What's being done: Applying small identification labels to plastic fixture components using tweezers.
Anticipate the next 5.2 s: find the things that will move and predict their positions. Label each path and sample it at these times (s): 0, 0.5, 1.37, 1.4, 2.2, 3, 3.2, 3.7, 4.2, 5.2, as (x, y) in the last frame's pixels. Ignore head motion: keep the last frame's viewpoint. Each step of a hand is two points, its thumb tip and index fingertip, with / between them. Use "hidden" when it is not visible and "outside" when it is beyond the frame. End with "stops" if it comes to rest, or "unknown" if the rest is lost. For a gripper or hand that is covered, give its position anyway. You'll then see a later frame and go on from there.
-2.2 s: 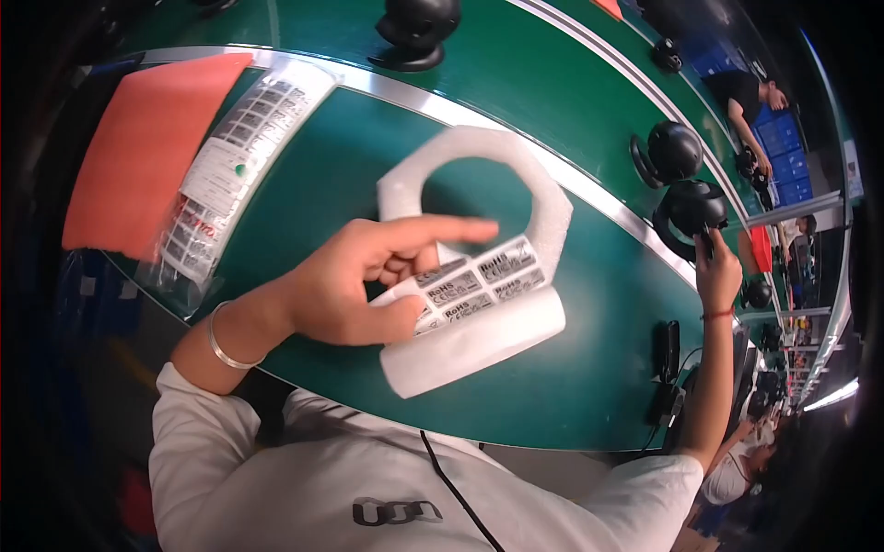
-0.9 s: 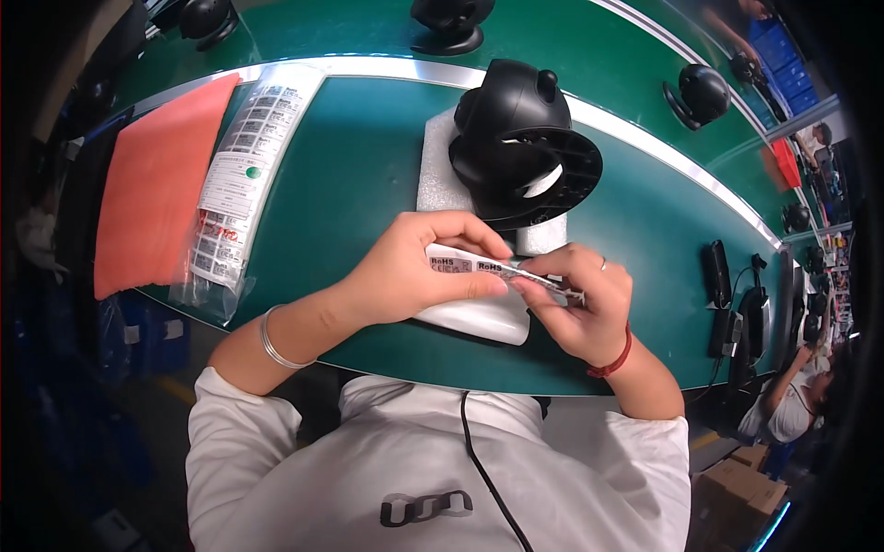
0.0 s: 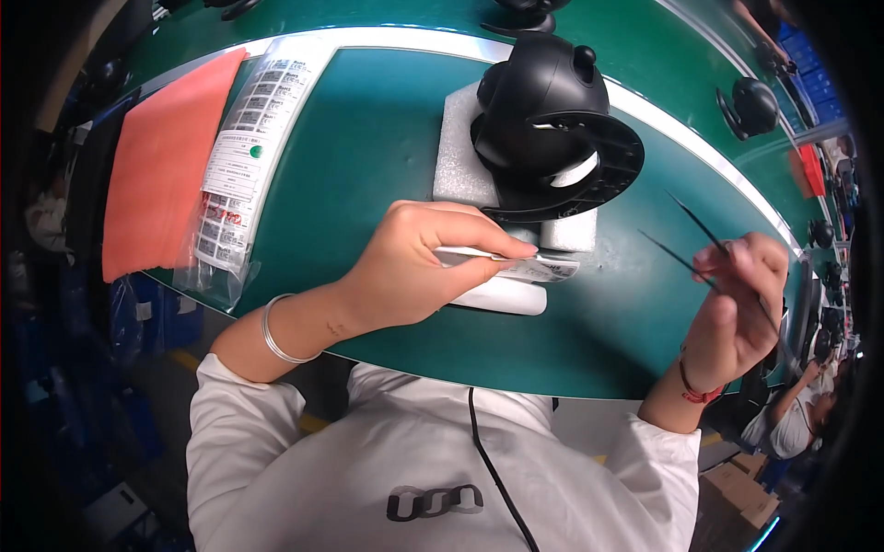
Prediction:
white strip of RoHS labels: (504, 273) (506, 273) (487, 286) (484, 287) (483, 288) (486, 286) (484, 288) (479, 287) (475, 286) (484, 274)
black tweezers: (711, 255) (618, 330) (634, 303) (633, 308) (624, 267) (589, 264) (590, 298) (592, 278) (597, 270) (657, 301)
left hand: (503, 266)/(525, 251) (508, 278)/(521, 212) (487, 287)/(511, 219) (486, 285)/(510, 211) (485, 288)/(516, 200) (474, 288)/(523, 185) (464, 288)/(517, 197) unknown
right hand: (706, 304)/(733, 246) (582, 321)/(591, 305) (619, 304)/(628, 300) (618, 306)/(624, 304) (590, 281)/(584, 259) (607, 288)/(606, 280) (591, 295)/(578, 280) (589, 273)/(577, 259) (589, 264)/(577, 255) (622, 289)/(609, 268)

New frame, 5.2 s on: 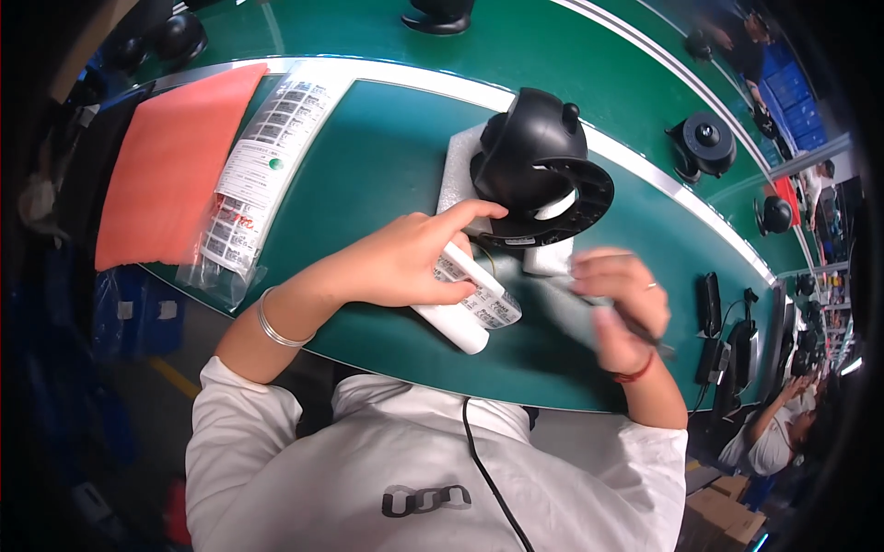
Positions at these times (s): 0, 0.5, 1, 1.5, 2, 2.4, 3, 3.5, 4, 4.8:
white strip of RoHS labels: (470, 294) (479, 302) (474, 314) (466, 312) (460, 305) (456, 304) (478, 315) (481, 332) (478, 344) (485, 375)
black round plastic fixture: (541, 168) (563, 165) (648, 77) (682, 97) stops
black round plastic fixture: (703, 144) (703, 144) (703, 144) (748, 176) (747, 189) (747, 190) (709, 179) (646, 226) stops
black round plastic fixture: (439, 12) (439, 12) (439, 12) (439, 12) (439, 12) (439, 12) (439, 12) (439, 12) (592, 34) (546, 215)
left hand: (466, 289)/(501, 215) (477, 295)/(500, 213) (479, 297)/(514, 217) (464, 310)/(487, 231) (451, 305)/(481, 233) (445, 300)/(468, 232) (475, 311)/(504, 238) (474, 326)/(506, 257) (481, 338)/(507, 294) (484, 364)/(484, 345)
right hand: (591, 305)/(579, 288) (633, 197)/(641, 163) (632, 108)/(623, 93) (714, 195)/(711, 199) (727, 216)/(726, 209) (739, 207)/(774, 182) (708, 223)/(751, 154) (653, 105)/(684, 57) (606, 59)/(633, 15) (663, 174)/(664, 121)

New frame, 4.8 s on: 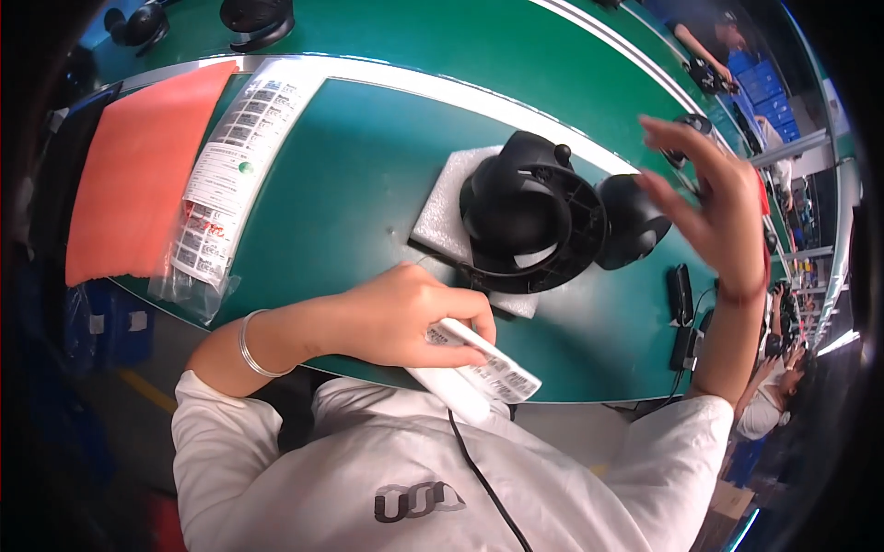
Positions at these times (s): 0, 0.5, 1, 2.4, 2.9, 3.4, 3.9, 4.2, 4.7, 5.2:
white strip of RoHS labels: (477, 370) (487, 342) (479, 342) (489, 334) (490, 334) (487, 326) (490, 338) (478, 330) stops
black tweezers: hidden (583, 372) (582, 376) (585, 383) (637, 351) (606, 384) (625, 373) (604, 385) (617, 373) (596, 372)
left hand: (475, 359)/(475, 341) (476, 349)/(451, 327) (487, 335)/(488, 302) (472, 327)/(484, 320) (460, 321)/(478, 316) (460, 320)/(481, 312) (449, 328)/(482, 330) (469, 332)/(481, 312) (473, 333)/(483, 305) (474, 340)/(488, 304)
right hand: (649, 176)/(652, 126) (525, 346)/(543, 322) (544, 337)/(558, 344) (529, 358)/(544, 343) (627, 360)/(622, 338) (569, 378)/(587, 363) (596, 364)/(608, 357) (562, 386)/(579, 369) (584, 364)/(598, 356) (569, 369)/(576, 361)

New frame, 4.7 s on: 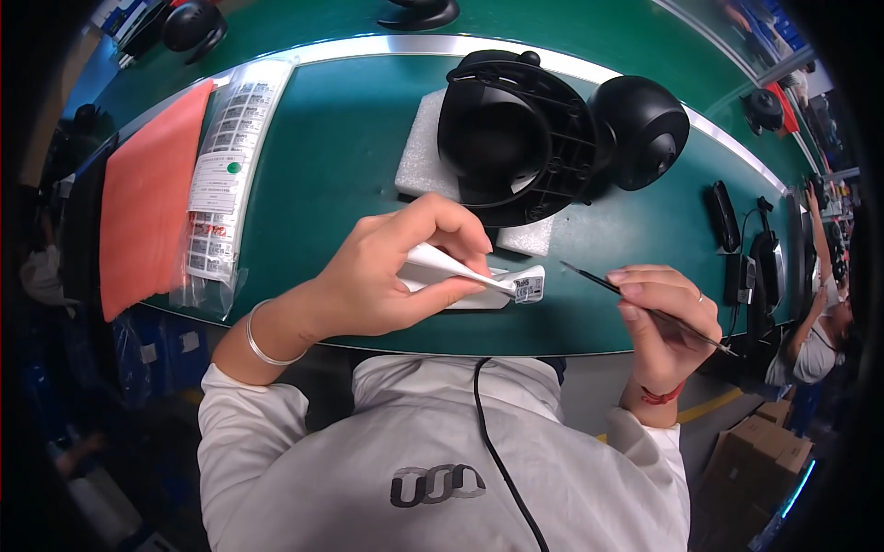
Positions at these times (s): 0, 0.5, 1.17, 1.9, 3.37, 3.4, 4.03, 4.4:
white strip of RoHS labels: (470, 279) (473, 281) (464, 282) (428, 294) (437, 304) stops
black tweezers: (649, 309) (625, 310) (623, 310) (563, 322) (554, 318) (555, 318) (611, 306) (581, 321)
left hand: (470, 283)/(468, 248) (472, 291)/(474, 246) (466, 292)/(473, 222) (436, 285)/(469, 189) (447, 305)/(486, 211) stops
right hand: (609, 302)/(621, 290) (593, 310)/(597, 300) (583, 314)/(589, 302) (547, 296)/(544, 279) (545, 297)/(533, 270) (547, 296)/(534, 269) (580, 299)/(583, 289) (558, 295)/(552, 284)

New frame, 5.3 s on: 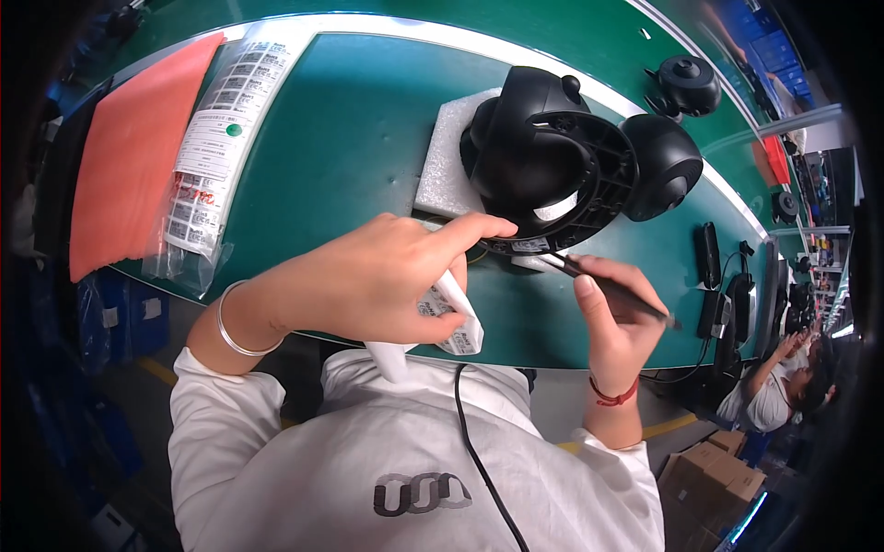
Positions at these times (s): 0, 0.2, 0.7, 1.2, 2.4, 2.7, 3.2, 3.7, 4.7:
white strip of RoHS labels: (447, 313) (447, 313) (435, 297) (426, 292) (443, 281) (446, 279) (433, 357) (435, 360) (498, 331)
black tweezers: (610, 290) (604, 298) (684, 174) (672, 32) hidden hidden hidden hidden (610, 367)
black round plastic fixture: (548, 160) (548, 160) (548, 160) (670, 14) (676, 51) stops
black round plastic fixture: (684, 87) (684, 87) (684, 87) (684, 87) (731, 112) (652, 48) (516, 142) stops
black round plastic fixture: outside outside outside outside outside outside outside (591, 1) (320, 63)
right hand: (577, 282)/(583, 264) (577, 289)/(589, 273) (647, 179)/(646, 114) (670, 51)/(679, 26) (735, 118)/(746, 120) (718, 122)/(715, 91) (590, 93)/(595, 62) (596, 0)/outside (532, 363)/(561, 306)

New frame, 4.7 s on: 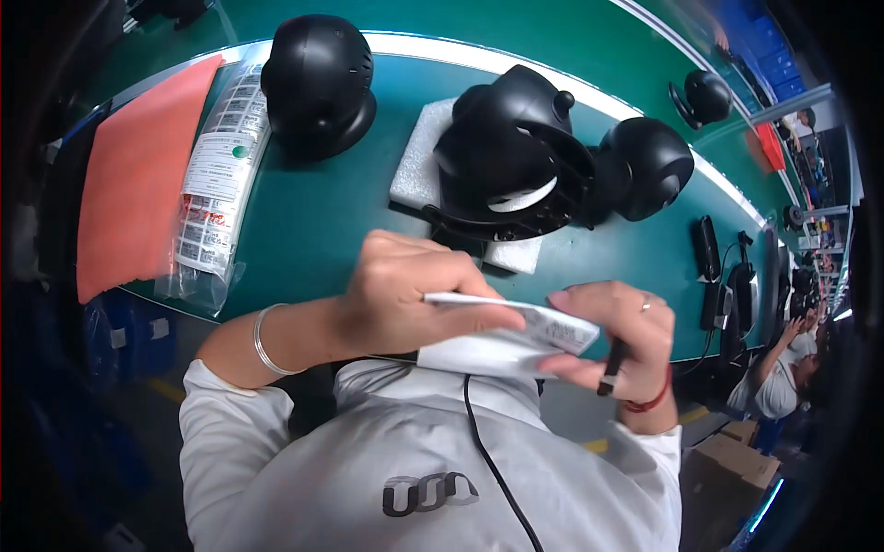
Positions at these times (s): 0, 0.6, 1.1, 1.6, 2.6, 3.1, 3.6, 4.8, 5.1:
white strip of RoHS labels: (504, 335) (512, 298) (517, 299) (522, 315) (502, 303) (503, 310) (405, 317) (406, 319) (404, 348)
black tweezers: (612, 362) (618, 304) (623, 340) (613, 334) (644, 344) (630, 335) (543, 330) (532, 305) (698, 272)
left hand: (503, 327)/(482, 305) (510, 288)/(504, 256) (495, 288)/(499, 278) (501, 291)/(503, 270) (498, 285)/(524, 227) (500, 299)/(534, 216) (412, 282)/(459, 189) (415, 284)/(464, 202) (425, 312)/(473, 231)
right hand: (538, 363)/(562, 307) (559, 290)/(577, 274) (550, 303)/(578, 289) (564, 309)/(576, 289) (581, 347)/(619, 289) (589, 316)/(599, 302) (523, 310)/(517, 284) (503, 285)/(512, 268) (646, 225)/(643, 178)

